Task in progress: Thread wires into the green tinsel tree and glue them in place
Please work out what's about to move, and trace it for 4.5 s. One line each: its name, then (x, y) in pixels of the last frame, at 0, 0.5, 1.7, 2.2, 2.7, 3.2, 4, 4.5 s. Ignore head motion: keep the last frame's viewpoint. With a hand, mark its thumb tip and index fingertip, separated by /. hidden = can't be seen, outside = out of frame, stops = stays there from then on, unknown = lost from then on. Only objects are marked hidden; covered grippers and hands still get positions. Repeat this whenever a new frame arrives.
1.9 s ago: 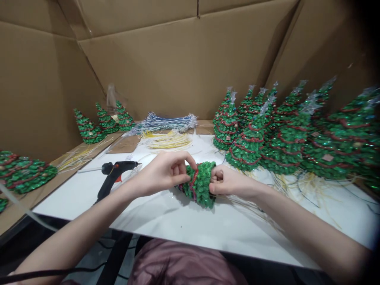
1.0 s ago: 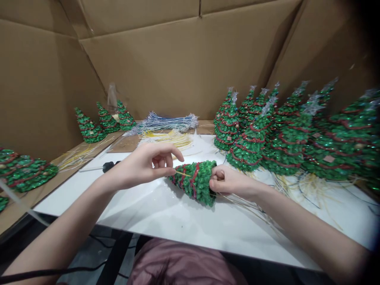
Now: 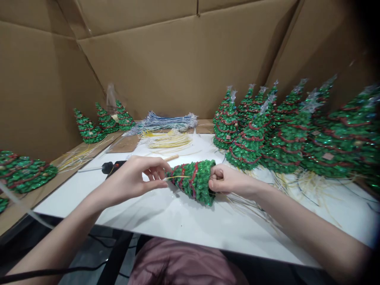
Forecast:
thin yellow and white wire: (177, 177) (179, 173) (237, 203) (238, 202) (240, 204) (243, 204) (242, 209) (241, 211)
left hand: (168, 184)/(171, 173) (169, 172)/(170, 174) (176, 176)/(183, 176) (179, 175)/(183, 177) (183, 176)/(185, 177) (178, 183)/(177, 187) (180, 186)/(177, 192) (182, 187)/(177, 194)
right hand: (206, 190)/(220, 186) (207, 186)/(216, 186) (208, 187)/(216, 186) (208, 185)/(216, 187) (207, 188)/(216, 187) (217, 189)/(217, 186) (200, 189)/(214, 188) (203, 188)/(217, 186)

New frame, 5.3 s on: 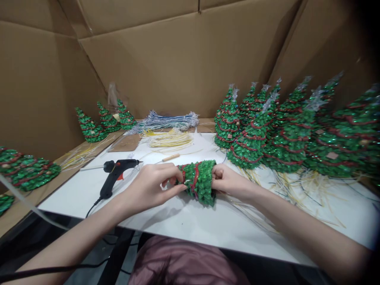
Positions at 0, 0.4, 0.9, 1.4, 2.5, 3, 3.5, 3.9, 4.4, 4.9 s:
green Christmas tree with red garland: (197, 180) (197, 180) (196, 181) (195, 176) (190, 175) stops
black hot glue gun: (118, 169) (118, 169) (118, 169) (118, 169) (116, 169) (111, 167) (146, 197) (152, 197) (158, 195) (160, 195)
thin yellow and white wire: (239, 208) (239, 206) (238, 205) (233, 208) (226, 211) (225, 213) (224, 213) (220, 217) stops
left hand: (183, 186)/(181, 185) (182, 184)/(186, 183) (183, 181)/(183, 182) (183, 175)/(185, 174) (122, 183)/(120, 175) (125, 175)/(125, 170) (155, 202)/(153, 200) (160, 202)/(158, 200) (161, 201)/(162, 194) (158, 197)/(160, 197)
right hand: (202, 188)/(212, 188) (203, 186)/(213, 187) (207, 189)/(220, 185) (201, 185)/(214, 183) (196, 182)/(205, 182) (195, 183)/(202, 182) (194, 182)/(201, 182) (193, 180)/(206, 181) (195, 172)/(209, 177) (197, 170)/(207, 177)

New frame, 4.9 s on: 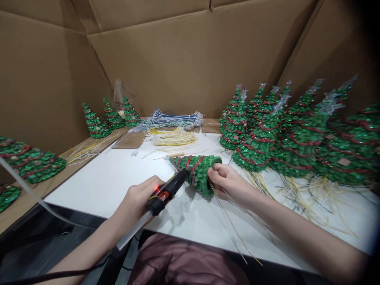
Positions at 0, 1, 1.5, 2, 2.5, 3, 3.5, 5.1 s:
left hand: (164, 196)/(166, 196) (160, 196)/(163, 199) (157, 198)/(161, 200) (156, 198)/(161, 200) (159, 198)/(161, 200) (158, 198)/(161, 200) (155, 198)/(162, 196) unknown

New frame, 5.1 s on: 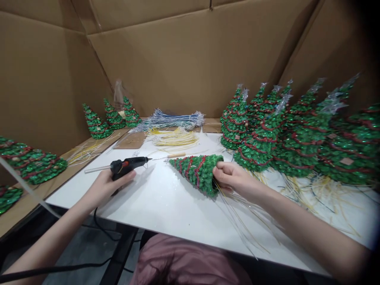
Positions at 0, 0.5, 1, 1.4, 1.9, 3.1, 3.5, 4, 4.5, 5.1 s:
green Christmas tree with red garland: (198, 173) (198, 174) (198, 174) (198, 174) (198, 173) (206, 173) stops
black hot glue gun: hidden (125, 168) (133, 169) stops
thin yellow and white wire: (233, 212) (236, 213) (236, 213) (237, 212) (237, 212) (248, 209) stops
right hand: (211, 173)/(221, 178) (211, 177)/(220, 181) (211, 176)/(219, 180) (212, 175)/(221, 179) (212, 176)/(221, 181) (222, 170)/(229, 179) (217, 177)/(220, 178) (210, 181)/(222, 178) stops

